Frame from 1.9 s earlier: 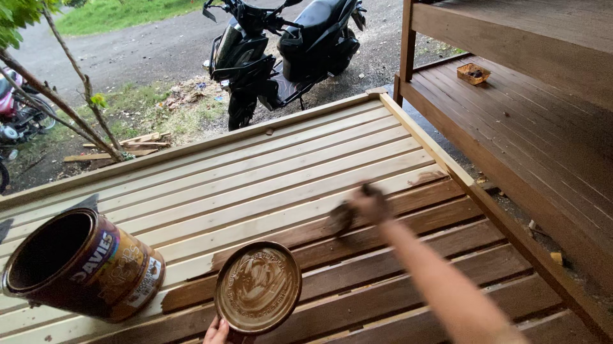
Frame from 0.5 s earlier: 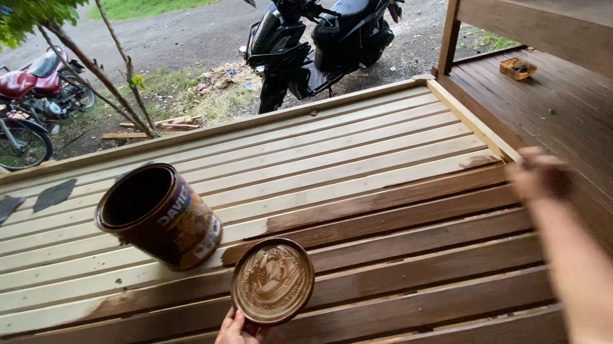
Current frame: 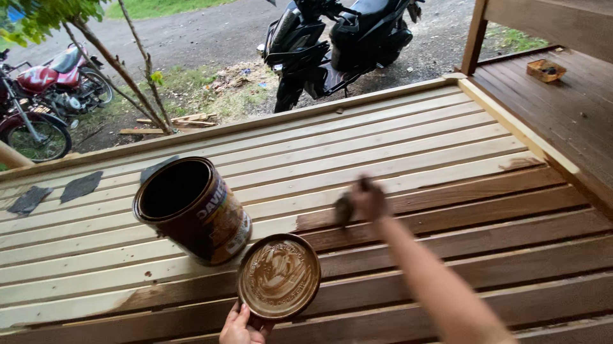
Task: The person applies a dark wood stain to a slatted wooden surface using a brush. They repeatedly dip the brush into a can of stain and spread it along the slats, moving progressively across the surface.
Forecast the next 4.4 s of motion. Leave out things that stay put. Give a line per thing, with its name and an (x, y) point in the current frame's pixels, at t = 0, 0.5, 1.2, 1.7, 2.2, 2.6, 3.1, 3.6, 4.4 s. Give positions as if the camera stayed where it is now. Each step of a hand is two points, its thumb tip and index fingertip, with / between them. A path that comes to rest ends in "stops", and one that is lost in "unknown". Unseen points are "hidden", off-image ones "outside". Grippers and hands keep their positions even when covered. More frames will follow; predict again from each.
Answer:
paintbrush with orange and black handle: (351, 199) (421, 183) (443, 176) (310, 205) (403, 182) (307, 205) (459, 181) (442, 195) (404, 213)
round stain can lid: (279, 276) (278, 279) (270, 279) (262, 285) (259, 289) (257, 291) (275, 276) (308, 272) (308, 274)
left hand: (244, 307)/(246, 296) (243, 308)/(249, 297) (233, 306)/(237, 293) (225, 313)/(231, 303) (221, 318)/(227, 306) (218, 314)/(222, 310) (241, 290)/(243, 277) (279, 289)/(281, 273) (275, 290)/(277, 277)
right hand: (352, 187)/(355, 182) (406, 177)/(410, 178) (441, 157)/(450, 157) (311, 191)/(313, 194) (382, 164)/(393, 168) (307, 189)/(312, 188) (451, 172)/(459, 171) (448, 175)/(460, 175) (398, 199)/(398, 202)

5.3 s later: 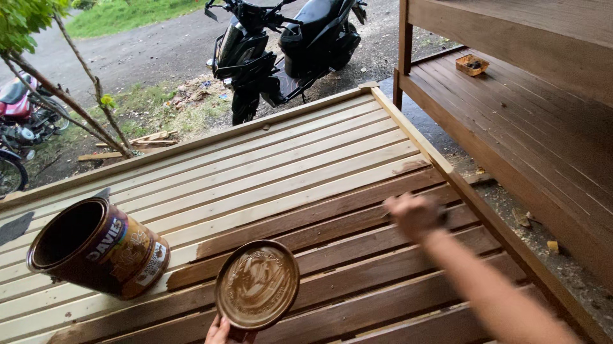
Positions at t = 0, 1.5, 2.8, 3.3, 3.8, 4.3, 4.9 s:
paintbrush with orange and black handle: (417, 216) (466, 203) (292, 251) (243, 262) (387, 217) (230, 273) (359, 258)
round stain can lid: (258, 285) (256, 281) (168, 337) (193, 322) (199, 315) (195, 321) (199, 318)
left hand: (224, 316)/(227, 305) (223, 316)/(228, 298) outside outside/(161, 340) outside/(166, 334) outside/(160, 343) outside/(165, 335)
right hand: (389, 200)/(400, 208) (472, 184)/(483, 188) (296, 231)/(303, 235) (251, 242)/(257, 243) (388, 198)/(395, 203) (218, 264)/(222, 266) (344, 239)/(351, 244)

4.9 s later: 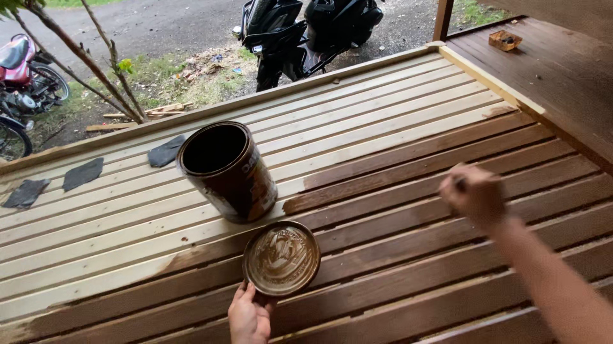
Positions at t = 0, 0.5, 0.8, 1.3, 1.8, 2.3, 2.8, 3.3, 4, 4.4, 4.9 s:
paintbrush with orange and black handle: (463, 191) (322, 262) (451, 231) (369, 266) (382, 249) (327, 230) (245, 227) (182, 233) (204, 212) (259, 163) (364, 167)
round stain can lid: (282, 259) (259, 265) (273, 266) (281, 267) (285, 269) (262, 269) (177, 304) (122, 330) (134, 250) (112, 257) (90, 266)
left hand: (249, 284)/(251, 273) (219, 293)/(221, 284) (234, 288)/(238, 280) (241, 286)/(245, 279) (243, 287)/(247, 279) (214, 301)/(221, 289) outside outside (102, 273)/(105, 271) (94, 275)/(79, 286) (246, 190)/(220, 159)
right hand: (449, 175)/(452, 181) (320, 250)/(324, 256) (455, 213)/(464, 222) (361, 249)/(360, 251) (367, 241)/(374, 237) (337, 210)/(345, 219) (259, 201)/(258, 210) (196, 207)/(195, 214) (217, 195)/(216, 201) (270, 186)/(277, 152) (397, 169)/(393, 177)

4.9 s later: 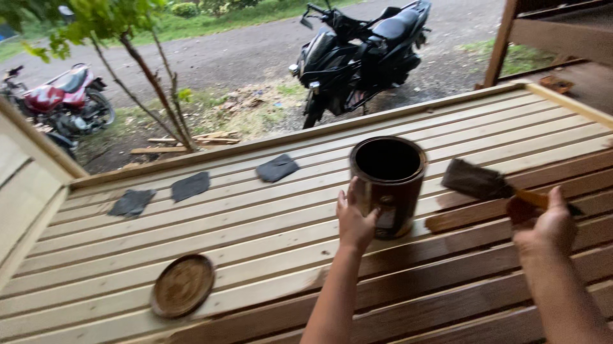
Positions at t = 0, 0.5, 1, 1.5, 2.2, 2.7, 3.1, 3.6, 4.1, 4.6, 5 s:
paintbrush with orange and black handle: (508, 191) (446, 170) (415, 181) (333, 200) (260, 215) (208, 184) (205, 212) (197, 187) (234, 196) (388, 221) (390, 237)
open Davies wood stain can: (386, 186) (384, 187) (369, 190) (279, 214) (182, 243) (176, 244) (177, 252) stops
left hand: (379, 210)/(353, 178) (387, 209)/(360, 180) (371, 214)/(325, 187) (284, 240)/(247, 208) (191, 260)/(158, 237) (174, 244)/(167, 236) (159, 271)/(146, 261) (151, 274)/(139, 264) (186, 274)/(172, 264) (285, 280)/(275, 266) (293, 268)/(277, 256)
right hand: (562, 192)/(544, 202) (468, 172)/(461, 168) (422, 175)/(423, 166) (335, 196)/(337, 185) (263, 207)/(263, 197) (200, 176)/(204, 174) (207, 216)/(209, 211) (195, 168)/(199, 173) (257, 175)/(256, 177) (430, 211)/(410, 216) (403, 225)/(411, 226)

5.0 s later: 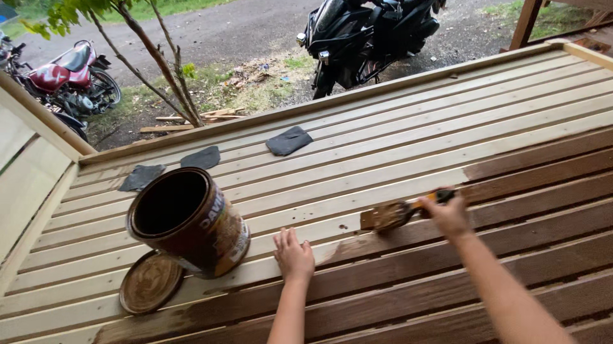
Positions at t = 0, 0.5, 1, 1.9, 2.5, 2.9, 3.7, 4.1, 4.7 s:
paintbrush with orange and black handle: (408, 209) (387, 205) (511, 182) (489, 165) (454, 166) (366, 211) (403, 201) (387, 202) (419, 196)
left hand: (307, 241)/(290, 229) (301, 246)/(275, 237) (298, 248)/(271, 239) (294, 248)/(267, 239) (295, 248)/(268, 240) (292, 246)/(266, 237) (301, 244)/(275, 235) stops
right hand: (422, 197)/(432, 198) (397, 191)/(403, 195) (512, 170)/(526, 169) (489, 152)/(492, 151) (439, 153)/(442, 156) (366, 200)/(367, 201) (396, 196)/(396, 192) (392, 197)/(392, 188) (400, 193)/(405, 192)

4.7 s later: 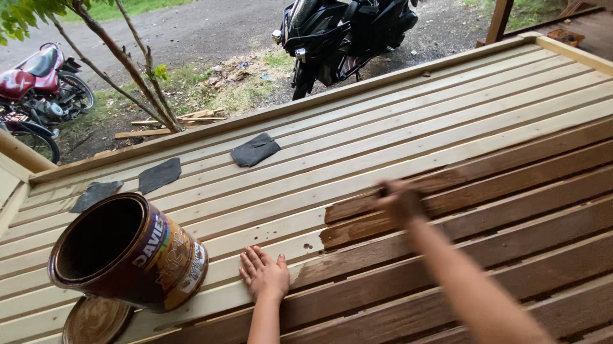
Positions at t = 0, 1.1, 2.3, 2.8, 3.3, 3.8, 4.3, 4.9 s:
paintbrush with orange and black handle: (393, 198) (334, 247) (403, 208) (452, 169) (281, 236) (367, 189) (363, 214) (274, 242)
left hand: (279, 255)/(251, 246) (273, 250)/(256, 242) (287, 245)/(267, 243) (274, 246)/(258, 242) (232, 262)/(219, 256) (229, 260)/(217, 253) (239, 258)/(223, 251) (207, 273)/(202, 264)
right hand: (374, 196)/(379, 195) (335, 241)/(334, 240) (389, 200)/(389, 201) (431, 165)/(451, 175) (270, 225)/(279, 233) (361, 177)/(369, 186) (362, 194)/(368, 201) (271, 226)/(276, 238)

